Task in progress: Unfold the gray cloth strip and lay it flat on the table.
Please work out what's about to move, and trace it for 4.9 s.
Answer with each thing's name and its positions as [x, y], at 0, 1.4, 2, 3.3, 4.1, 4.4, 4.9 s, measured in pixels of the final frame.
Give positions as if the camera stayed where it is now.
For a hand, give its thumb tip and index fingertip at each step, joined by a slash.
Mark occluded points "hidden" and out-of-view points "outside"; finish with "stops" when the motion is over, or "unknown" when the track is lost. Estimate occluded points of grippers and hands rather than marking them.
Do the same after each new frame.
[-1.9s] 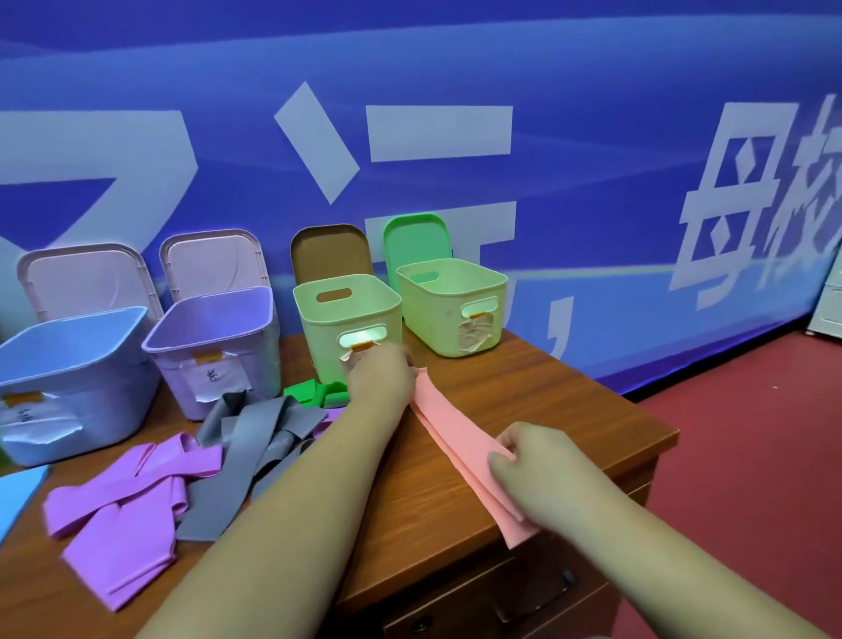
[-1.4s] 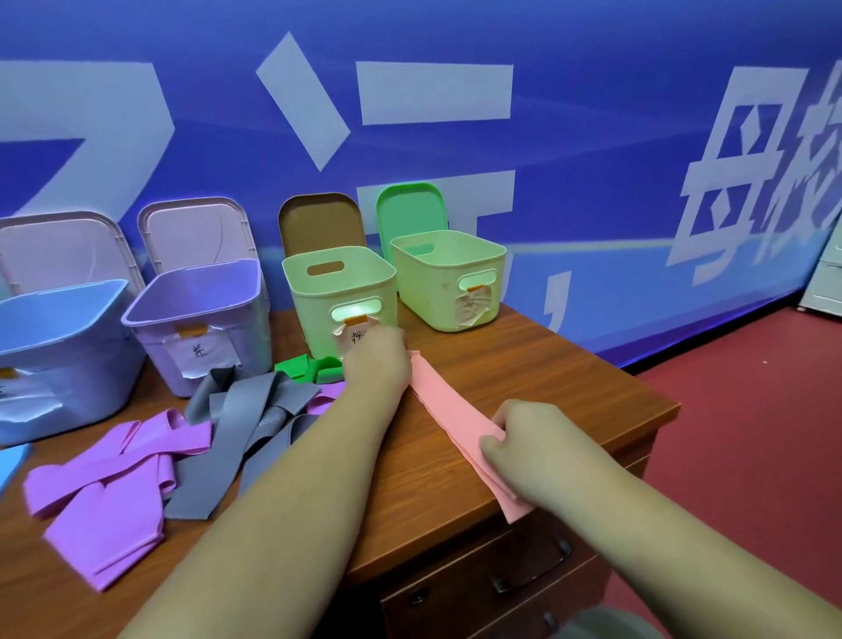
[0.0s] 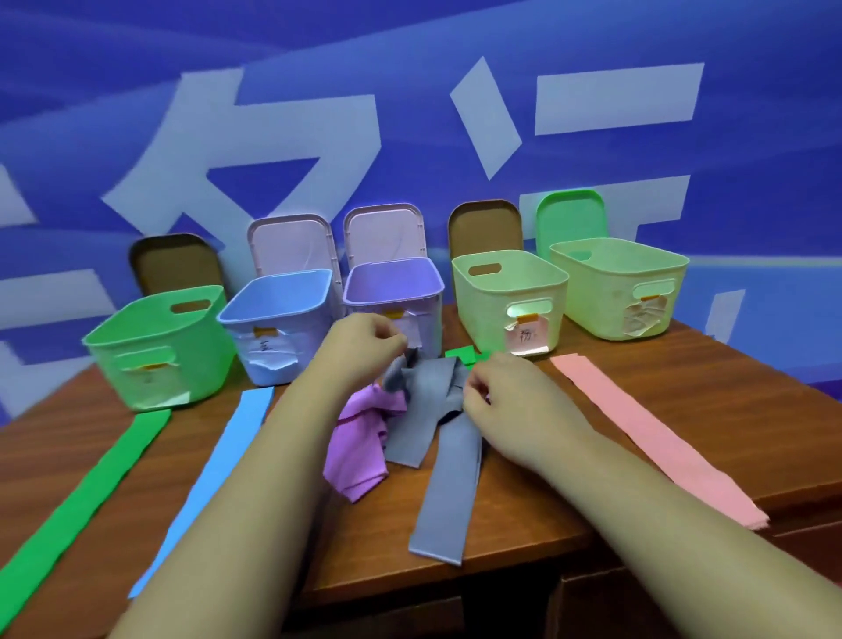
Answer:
gray cloth strip: [421, 408] [426, 418] [423, 405] [458, 324] [619, 281] [710, 355] [738, 392]
left hand: [393, 344]/[395, 357] [429, 447]/[437, 400] [426, 383]/[427, 382] [441, 250]/[451, 248] [544, 187]/[560, 186] [623, 271]/[630, 269] [661, 329]/[664, 330]
right hand: [472, 387]/[482, 403] [456, 410]/[444, 404] [443, 430]/[437, 406] [460, 366]/[462, 364] [644, 319]/[652, 351] [749, 379]/[756, 403] [790, 414]/[817, 430]

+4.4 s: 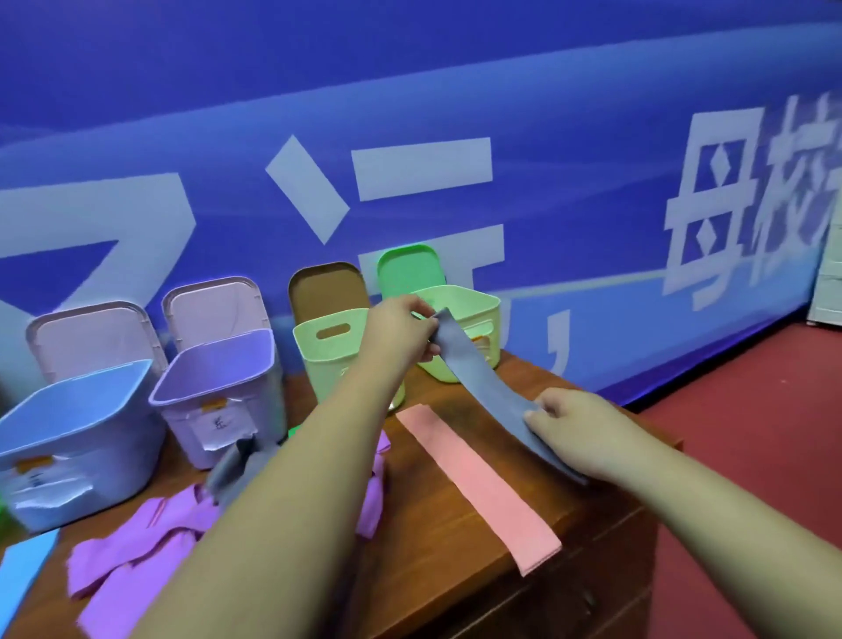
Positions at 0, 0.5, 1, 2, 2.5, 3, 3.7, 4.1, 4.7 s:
gray cloth strip: [497, 395] [536, 418] [540, 423] [550, 432] stops
gray cloth strip: [239, 468] [239, 468] [239, 468] [239, 468] [253, 477] [262, 464] [267, 418] [287, 380] [324, 321]
left hand: [428, 325]/[434, 322] [482, 367]/[486, 366] [476, 377]/[480, 372] [236, 446]/[247, 449] [235, 493]/[245, 483] [265, 442]/[274, 435] [249, 288]/[271, 294] [236, 234]/[263, 243] [242, 201]/[262, 205]
right hand: [532, 409]/[543, 429] [572, 430]/[593, 439] [567, 424]/[582, 426] [304, 463]/[310, 473] [306, 479]/[309, 493] [269, 490]/[278, 450] [271, 485]/[272, 457] [281, 491]/[275, 472] [383, 400]/[375, 415]

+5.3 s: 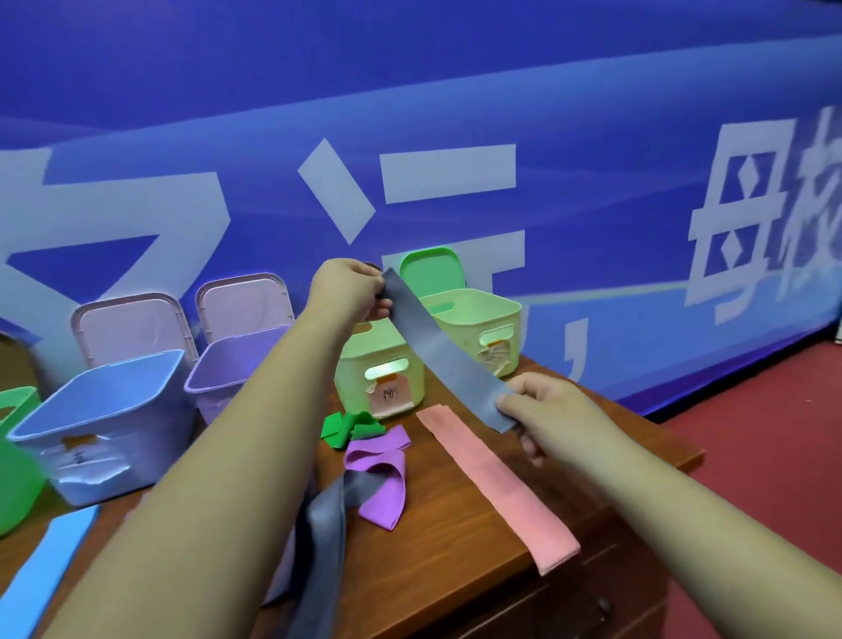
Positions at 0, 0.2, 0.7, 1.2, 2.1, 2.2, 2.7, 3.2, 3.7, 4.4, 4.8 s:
gray cloth strip: [445, 356] [476, 371] [554, 412] [566, 436] [568, 444] [568, 444] [559, 427] [575, 437] stops
gray cloth strip: [296, 547] [296, 547] [296, 547] [296, 547] [296, 547] [296, 547] [296, 547] [296, 547] [278, 523] [284, 461] [298, 473]
left hand: [375, 286]/[382, 283] [411, 305]/[419, 303] [485, 339]/[488, 337] [494, 372]/[500, 376] [493, 382]/[501, 383] [493, 383]/[499, 384] [493, 369]/[491, 381] [355, 380]/[366, 395] [263, 491]/[300, 464] [288, 442]/[280, 438] [318, 444]/[320, 434]
right hand: [500, 402]/[500, 416] [534, 407]/[544, 424] [609, 442]/[621, 451] [623, 454]/[632, 458] [631, 468]/[642, 471] [632, 469]/[642, 468] [610, 440]/[625, 437] [425, 456]/[428, 451] [327, 498]/[324, 500] [304, 508]/[305, 487] [317, 476]/[326, 511]

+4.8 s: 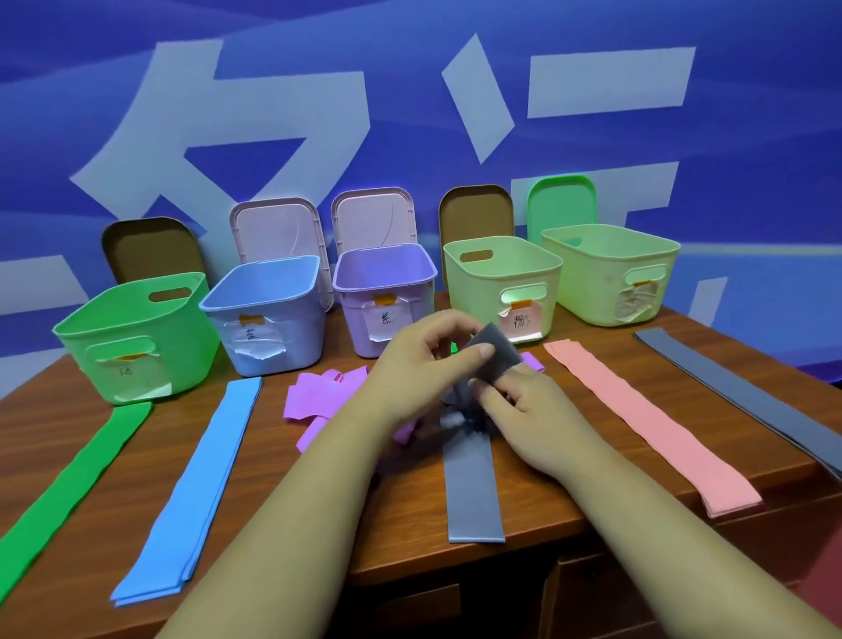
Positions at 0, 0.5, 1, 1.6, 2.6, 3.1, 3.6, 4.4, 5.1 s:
gray cloth strip: [482, 369] [486, 318] [495, 289] [496, 279] [724, 363] [753, 381] [738, 385] [730, 382] [727, 377]
left hand: [485, 350]/[488, 340] [503, 249]/[498, 249] [495, 170]/[494, 178] [470, 148]/[469, 159] [644, 283]/[646, 282] [647, 319]/[650, 316] [642, 326]/[642, 327] [632, 327]/[637, 331] [634, 336]/[639, 339]
right hand: [475, 381]/[488, 413] [466, 395]/[463, 381] [481, 377]/[475, 385] [520, 345]/[505, 355] [802, 379]/[803, 403] [829, 402]/[832, 418] [815, 397]/[818, 413] [761, 400]/[811, 412] [762, 407]/[800, 408]

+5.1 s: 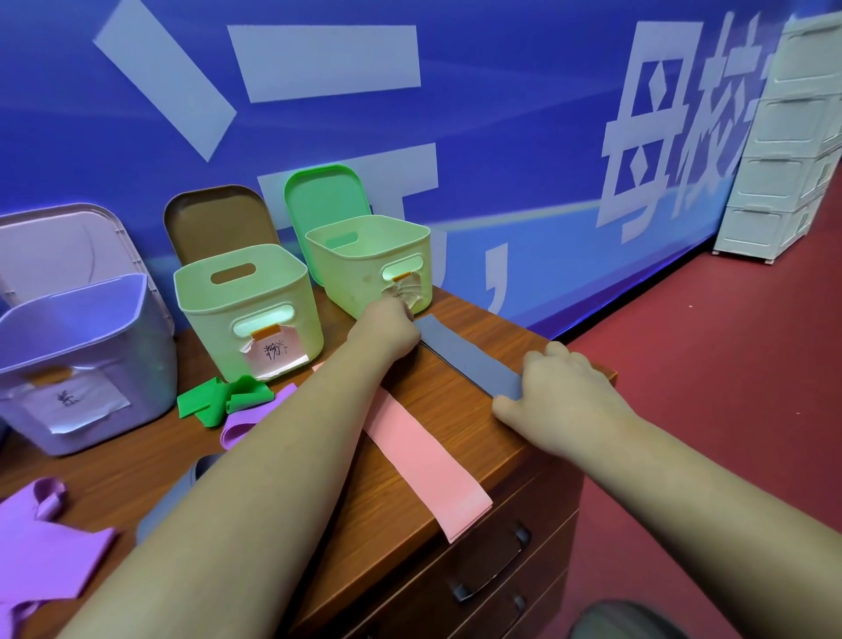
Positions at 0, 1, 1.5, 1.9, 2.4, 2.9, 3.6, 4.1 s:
gray cloth strip: [474, 362] [490, 382] stops
gray cloth strip: [171, 501] [171, 501] [176, 567] [112, 616] [125, 601] [101, 559] [175, 383] [359, 340]
left hand: [405, 333]/[412, 333] [157, 412]/[163, 427] [175, 483]/[179, 483] [148, 508]/[171, 510] [155, 485]/[170, 463] [34, 361]/[59, 347] [67, 202]/[89, 206] [297, 257]/[303, 262]
right hand: [496, 392]/[528, 380] [230, 462]/[237, 456] [216, 505]/[225, 503] [188, 450]/[186, 522] [200, 484]/[189, 478] [151, 527]/[172, 510] [254, 404]/[257, 423] [405, 419]/[426, 404]

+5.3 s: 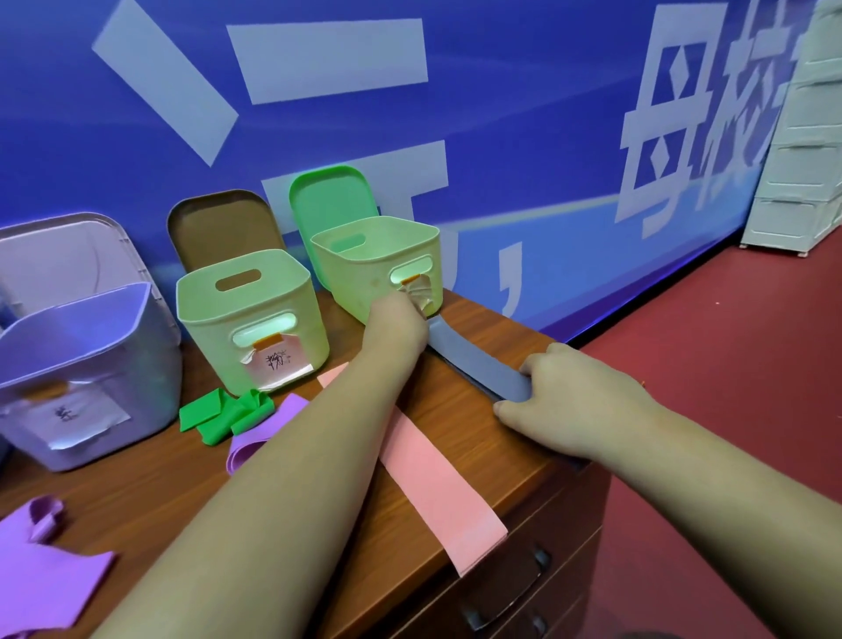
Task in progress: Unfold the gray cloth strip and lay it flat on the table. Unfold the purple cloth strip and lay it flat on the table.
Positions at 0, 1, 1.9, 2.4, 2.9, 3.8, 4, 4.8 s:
gray cloth strip: [480, 365] [461, 369] [262, 503] stops
green cloth strip: [226, 414] [226, 414] [226, 414] [226, 414] [241, 410] [211, 431] [209, 413] [55, 559]
left hand: [412, 324]/[415, 326] [397, 321]/[398, 331] [9, 555]/outside [30, 539]/[66, 508] [214, 450]/[214, 405] [120, 394]/[122, 391] [107, 390]/[111, 394] outside
right hand: [494, 400]/[522, 389] [484, 399]/[524, 369] [109, 526]/[126, 525] [147, 507]/[137, 520] [240, 441]/[236, 435] [204, 459]/[229, 449] [235, 435]/[243, 411] [87, 582]/[102, 581]

